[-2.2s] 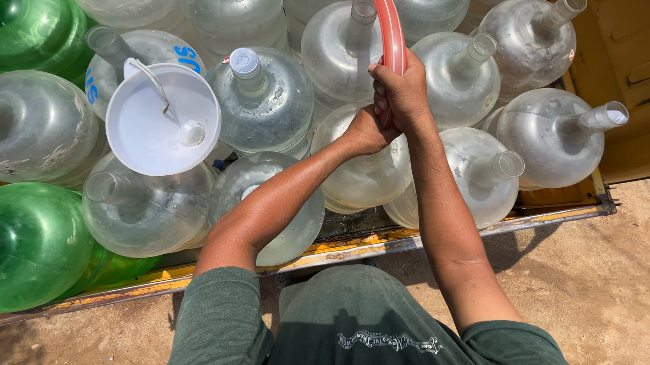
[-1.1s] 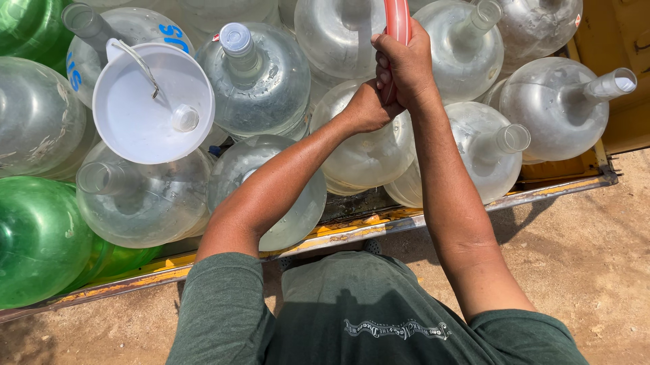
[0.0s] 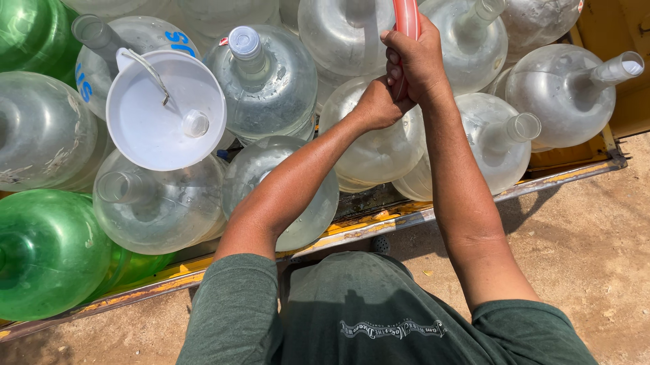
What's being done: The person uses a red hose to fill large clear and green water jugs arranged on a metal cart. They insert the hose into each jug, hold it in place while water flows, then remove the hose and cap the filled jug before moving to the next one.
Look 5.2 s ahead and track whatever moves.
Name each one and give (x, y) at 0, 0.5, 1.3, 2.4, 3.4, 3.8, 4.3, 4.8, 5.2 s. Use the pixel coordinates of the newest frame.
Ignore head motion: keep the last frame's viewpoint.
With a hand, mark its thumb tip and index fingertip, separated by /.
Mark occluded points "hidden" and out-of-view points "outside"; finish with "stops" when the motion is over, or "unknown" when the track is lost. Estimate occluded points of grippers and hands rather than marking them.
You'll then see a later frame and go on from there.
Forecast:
red hose with white stripes: (405, 10) (401, 17) outside outside outside outside outside outside outside

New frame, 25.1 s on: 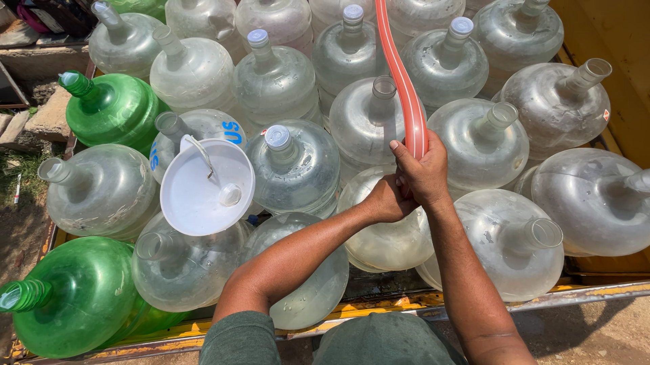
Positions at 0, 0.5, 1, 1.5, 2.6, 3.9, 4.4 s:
red hose with white stripes: (411, 106) (409, 107) (412, 111) (409, 93) (411, 110) stops
right hand: (392, 144)/(403, 139) (391, 144)/(401, 136) (400, 141)/(405, 139) (396, 100)/(396, 99) (388, 143)/(402, 143) (394, 146)/(402, 143) (394, 146)/(403, 144)

